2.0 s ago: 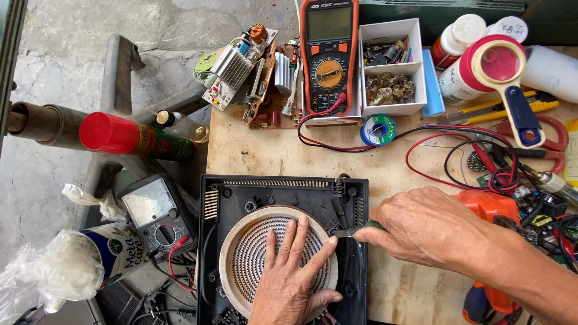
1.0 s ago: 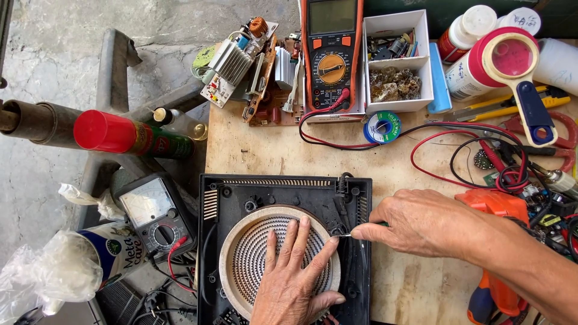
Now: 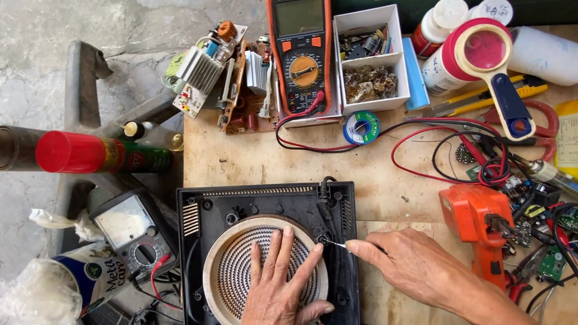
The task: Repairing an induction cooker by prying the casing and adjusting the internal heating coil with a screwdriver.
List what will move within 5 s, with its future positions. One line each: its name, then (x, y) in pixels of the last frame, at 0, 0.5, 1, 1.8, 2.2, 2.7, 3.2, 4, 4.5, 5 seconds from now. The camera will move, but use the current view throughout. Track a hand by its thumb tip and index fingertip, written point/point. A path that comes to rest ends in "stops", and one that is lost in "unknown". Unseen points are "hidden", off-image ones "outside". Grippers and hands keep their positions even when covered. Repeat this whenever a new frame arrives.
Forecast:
right hand: (356, 245)/(376, 264) (354, 246)/(377, 261) (355, 247)/(369, 258) (352, 253)/(373, 252) (351, 259)/(376, 254) (350, 258)/(376, 254) (351, 248)/(371, 258) (360, 242)/(384, 264) (356, 242)/(381, 265) (350, 242)/(376, 256)

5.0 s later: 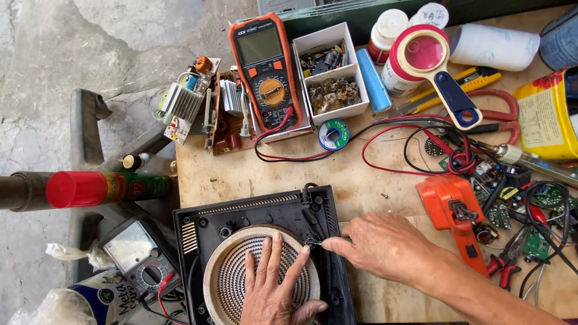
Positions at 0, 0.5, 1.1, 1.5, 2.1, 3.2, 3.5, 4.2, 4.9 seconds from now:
green-handled utility knife: (343, 239) (335, 231) (331, 232) (335, 225) (313, 236) (313, 238) (307, 242) (297, 236) (305, 233)
right hand: (328, 241)/(356, 252) (322, 239)/(359, 244) (323, 238)/(357, 235) (324, 233)/(363, 240) (314, 234)/(339, 217) (312, 237)/(335, 216) (312, 237)/(335, 217) (298, 230)/(330, 218) (305, 226)/(341, 226)

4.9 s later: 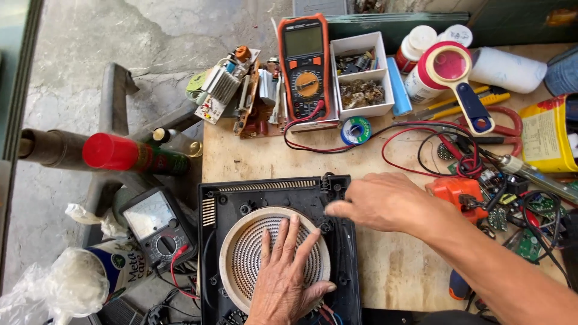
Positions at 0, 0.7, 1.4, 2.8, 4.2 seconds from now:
green-handled utility knife: (331, 216) (367, 238) (366, 240) (362, 250) (397, 286)
open black cooker with round heating coil: (276, 261) (276, 261) (276, 261) (276, 261) (293, 272)
left hand: (335, 289)/(317, 231) (329, 252)/(318, 227) (329, 243)/(323, 225) (337, 288)/(322, 228) (217, 244)/(212, 232)
right hand: (333, 208)/(364, 214) (352, 247)/(356, 242) (352, 248)/(353, 239) (362, 259)/(358, 258) (376, 293)/(377, 300)

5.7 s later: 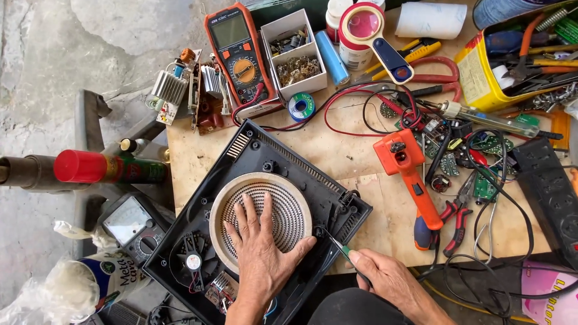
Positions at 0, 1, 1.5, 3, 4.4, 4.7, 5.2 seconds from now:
right hand: (357, 257)/(353, 275) (354, 255)/(354, 265) (355, 260)/(354, 258) (352, 250)/(354, 265) (353, 246)/(365, 274) (353, 254)/(351, 264) (352, 254)/(350, 261)

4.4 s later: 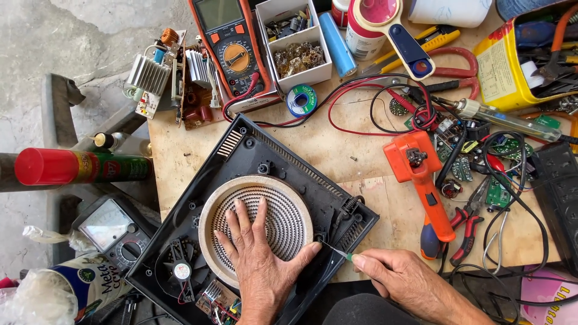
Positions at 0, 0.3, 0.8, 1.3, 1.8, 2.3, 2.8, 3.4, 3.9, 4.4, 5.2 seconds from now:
green-handled utility knife: (353, 258) (352, 260) (359, 262) (355, 259) (361, 254) (358, 254) (355, 256) (349, 264) (346, 262) (354, 264) (365, 251)
right hand: (361, 258)/(374, 288) (361, 266)/(358, 275) (361, 267)/(357, 272) (362, 263)/(363, 279) (363, 261)/(360, 269) (360, 259)/(361, 270) (360, 257)/(369, 279) (356, 267)/(355, 291) (349, 267)/(353, 282) (359, 267)/(356, 289) (358, 255)/(370, 264)

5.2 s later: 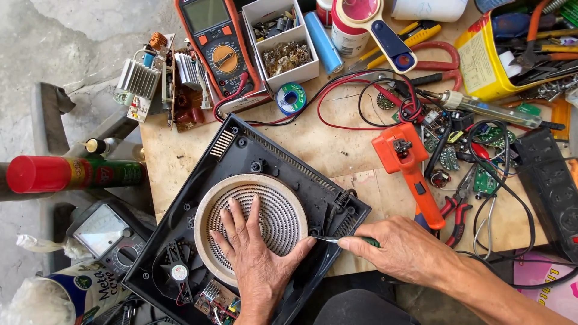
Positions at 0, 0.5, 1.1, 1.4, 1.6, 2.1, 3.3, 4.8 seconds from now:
green-handled utility knife: (355, 240) (354, 237) (356, 243) (352, 236) (351, 231) (348, 224) (352, 226) (355, 230)
right hand: (348, 244)/(361, 253) (347, 241)/(369, 249) (351, 243)/(379, 264) (344, 240)/(373, 247) (341, 237)/(375, 238) (338, 233)/(373, 230) (339, 232)/(374, 236) (348, 233)/(382, 260)

